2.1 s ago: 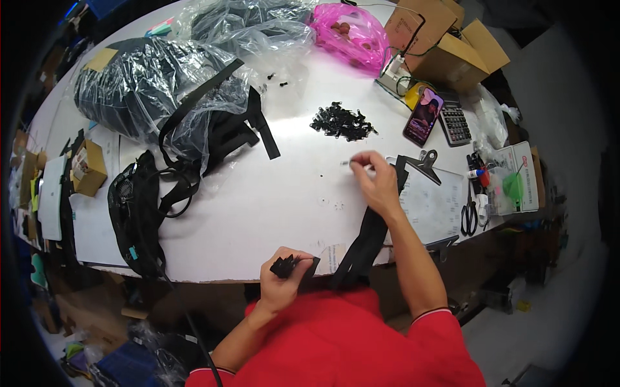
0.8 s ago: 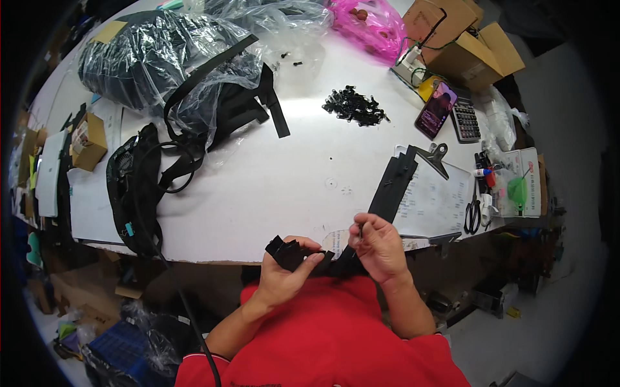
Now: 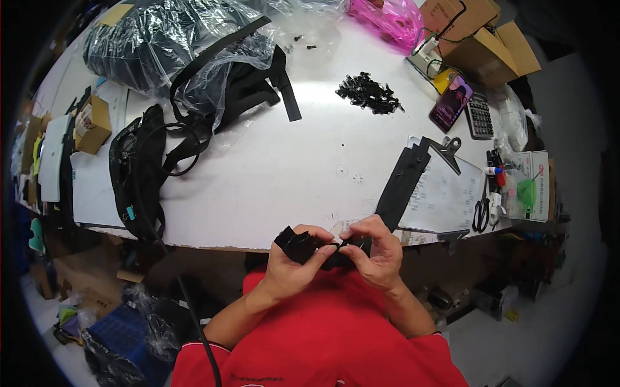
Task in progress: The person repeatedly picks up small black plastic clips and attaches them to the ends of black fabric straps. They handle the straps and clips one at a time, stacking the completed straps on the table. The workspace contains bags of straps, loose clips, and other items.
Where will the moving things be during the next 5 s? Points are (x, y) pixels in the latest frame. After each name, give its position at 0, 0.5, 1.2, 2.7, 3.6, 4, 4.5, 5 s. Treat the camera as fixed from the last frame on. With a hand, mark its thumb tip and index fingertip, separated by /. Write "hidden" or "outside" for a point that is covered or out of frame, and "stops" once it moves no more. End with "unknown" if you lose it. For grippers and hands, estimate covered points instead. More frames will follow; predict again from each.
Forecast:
bundle of black fabric straps: (296, 246) (303, 248) (313, 257) (291, 238) (292, 241) (292, 245) (293, 244) (304, 215)
black fabric strap: (332, 257) (335, 259) (333, 259) (324, 251) (326, 242) (324, 243) (328, 243) hidden
left hand: (331, 250)/(327, 238) (333, 249)/(331, 237) (329, 249)/(327, 236) (321, 238)/(328, 231) (320, 237)/(326, 229) (314, 237)/(321, 231) (320, 239)/(318, 239) (317, 221)/(329, 215)
right hand: (342, 248)/(352, 225) (342, 250)/(351, 231) (342, 250)/(344, 241) (334, 245)/(333, 244) (328, 240)/(333, 240) (326, 242)/(330, 241) (328, 244)/(333, 234) (389, 207)/(391, 204)

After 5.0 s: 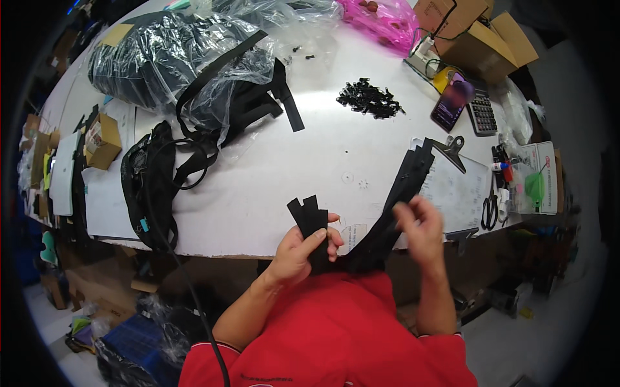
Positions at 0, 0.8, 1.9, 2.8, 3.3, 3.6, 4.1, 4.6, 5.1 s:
bundle of black fabric straps: (311, 223) (299, 240) (294, 249) (293, 241) (299, 239) (302, 245) (298, 243) (306, 244) (309, 246)
pile of small black clips: (370, 100) (370, 100) (365, 98) (338, 126) stops
small black clip: hidden hidden hidden (376, 177) (362, 228) (355, 236) (363, 221) (348, 242) (353, 240)
black fabric strap: hidden (342, 239) (319, 252) (327, 246) (333, 253) (340, 254) (335, 257) (341, 258) (343, 255)
left hand: (324, 227)/(336, 221) (316, 239)/(325, 236) (316, 242)/(312, 243) (321, 240)/(324, 233) (331, 245)/(333, 237) (335, 250)/(333, 243) (334, 248)/(331, 242) (341, 249)/(334, 239) (339, 251)/(333, 241)
right hand: (394, 210)/(397, 207) (350, 235)/(352, 222) (356, 118)/(365, 105) (377, 163)/(374, 158) (366, 230)/(364, 210) (360, 243)/(359, 230) (370, 220)/(366, 204) (353, 249)/(356, 224) (355, 249)/(358, 225)

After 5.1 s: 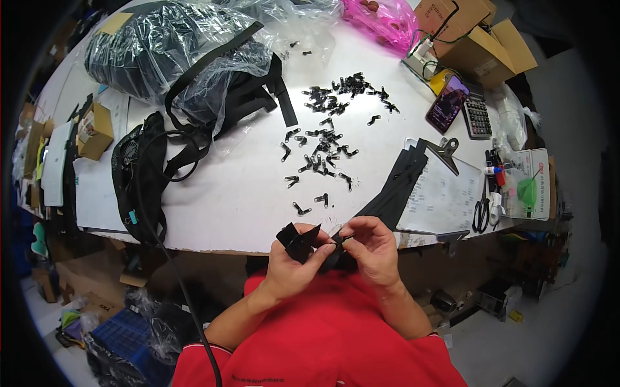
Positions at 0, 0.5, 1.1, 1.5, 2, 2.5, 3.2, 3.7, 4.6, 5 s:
bundle of black fabric straps: (298, 243) (296, 243) (290, 247) (293, 241) (295, 247) (294, 250) (310, 225) (277, 235) (287, 257) (286, 247)
small black clip: (343, 238) (329, 240) (333, 239) (333, 242) hidden hidden hidden hidden hidden hidden
small black clip: (323, 199) (323, 199) (323, 199) (323, 199) (323, 199) (323, 199) (323, 199) (323, 199) (322, 193) (364, 208)
black fabric strap: hidden hidden hidden hidden hidden hidden (357, 224) (320, 255) (319, 250) (322, 255)
left hand: (329, 249)/(323, 238) (327, 244)/(321, 229) (321, 242)/(326, 234) (323, 241)/(329, 234) (320, 242)/(324, 232) (319, 241)/(321, 236) (320, 237)/(337, 229) (307, 238)/(311, 229) (315, 248)/(315, 244) (319, 248)/(323, 240)
right hand: (345, 247)/(348, 223) (335, 248)/(340, 233) (332, 247)/(330, 240) (335, 247)/(333, 246) (328, 246)/(331, 243) (331, 240)/(337, 236) (412, 188)/(424, 172) (346, 239)/(343, 227) (330, 196)/(331, 189) (372, 217)/(363, 200)

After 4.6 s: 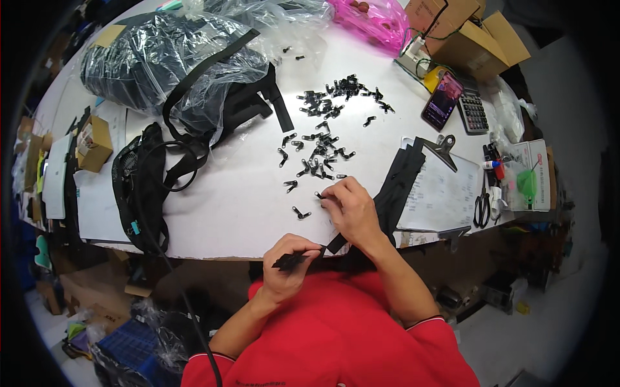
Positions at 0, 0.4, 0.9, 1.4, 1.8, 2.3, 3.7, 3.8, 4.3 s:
bundle of black fabric straps: (289, 261) (287, 252) (302, 245) (307, 255) (299, 255) (294, 243) (301, 258) (306, 260) (293, 266)
small black clip: (320, 196) (362, 210) (347, 243) (346, 249) (344, 257) (337, 247) hidden hidden hidden
black fabric strap: (320, 253) (322, 258) (338, 261) (340, 264) (334, 261) (329, 258) (332, 251) (332, 251) (328, 255)
left hand: (316, 251)/(316, 247) (320, 251)/(323, 243) (337, 252)/(335, 241) (338, 256)/(337, 245) (328, 248)/(333, 239) (324, 246)/(330, 240) (323, 249)/(328, 240) (323, 248)/(327, 239) (319, 251)/(321, 244)
right hand: (329, 199)/(329, 192) (370, 218)/(361, 202) (353, 248)/(353, 221) (349, 255)/(353, 233) (346, 255)/(353, 244) (338, 253)/(336, 251) (332, 251)/(338, 249) (332, 251)/(338, 248) (328, 250)/(335, 244)

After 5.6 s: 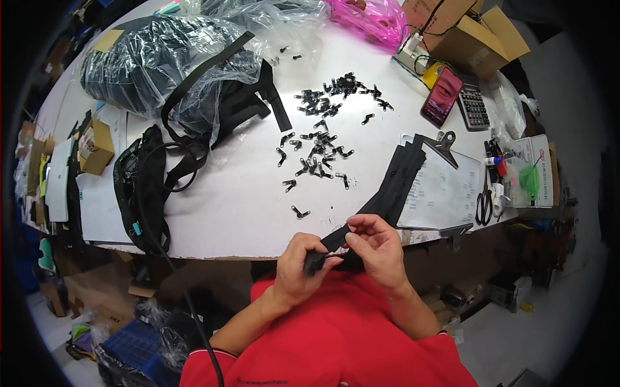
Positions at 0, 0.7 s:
bundle of black fabric straps: (314, 262) (301, 277)
black fabric strap: (335, 239) (312, 256)
left hand: (338, 257)/(322, 250) (313, 259)/(311, 250)
right hand: (350, 236)/(349, 220) (319, 239)/(319, 233)

